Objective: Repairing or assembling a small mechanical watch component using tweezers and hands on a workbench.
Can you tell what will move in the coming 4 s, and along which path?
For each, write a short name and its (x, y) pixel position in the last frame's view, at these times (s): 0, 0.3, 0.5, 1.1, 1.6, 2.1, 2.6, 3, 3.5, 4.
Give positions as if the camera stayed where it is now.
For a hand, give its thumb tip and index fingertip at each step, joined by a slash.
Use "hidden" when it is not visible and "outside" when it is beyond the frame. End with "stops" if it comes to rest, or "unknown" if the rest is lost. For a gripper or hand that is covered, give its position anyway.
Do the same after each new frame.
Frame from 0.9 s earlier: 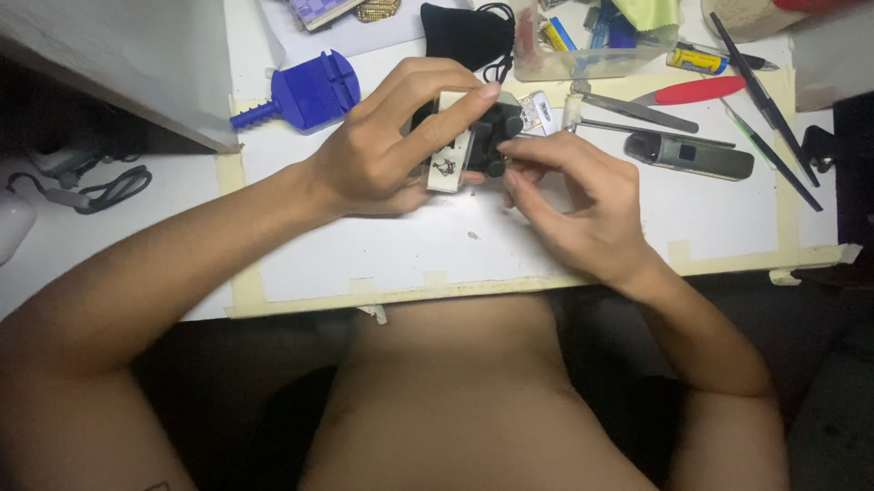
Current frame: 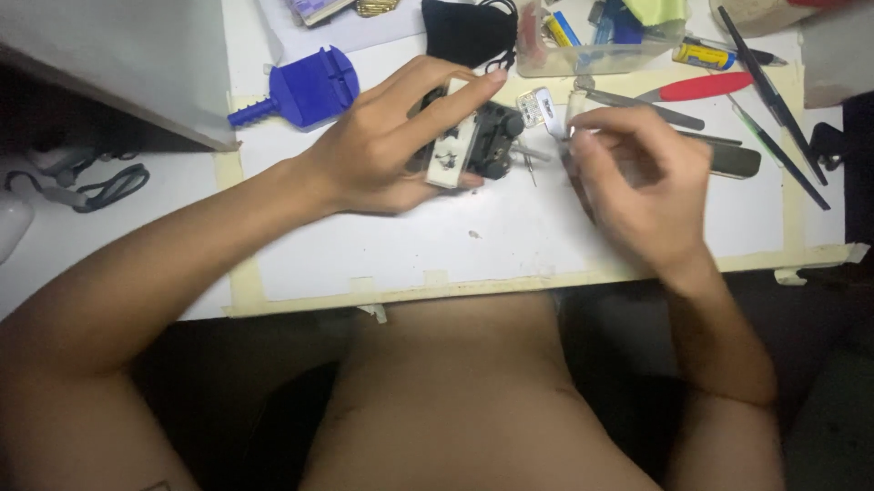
black and white watch holder vise: (471, 145) (440, 169) (443, 181) stops
small cream-handled tool: hidden (522, 138) (523, 135) (510, 187) (515, 180) (508, 184) (491, 186) (484, 187) (484, 188) (471, 171)
left hand: (489, 178)/(489, 81) (450, 218)/(467, 121) (448, 231)/(477, 132) (455, 232)/(459, 193) (480, 191)/(473, 204) (472, 192)/(473, 205) (466, 192)/(474, 205) (479, 216)/(469, 210) (482, 199)/(495, 163) (478, 180)/(491, 140)
right hand: (578, 136)/(580, 124) (532, 161)/(548, 155) (539, 156)/(551, 138) (494, 194)/(492, 184) (499, 186)/(499, 178) (494, 190)/(493, 182) (482, 187)/(478, 179) (478, 187)/(477, 177) (480, 189)/(468, 168) (467, 190)/(477, 168)

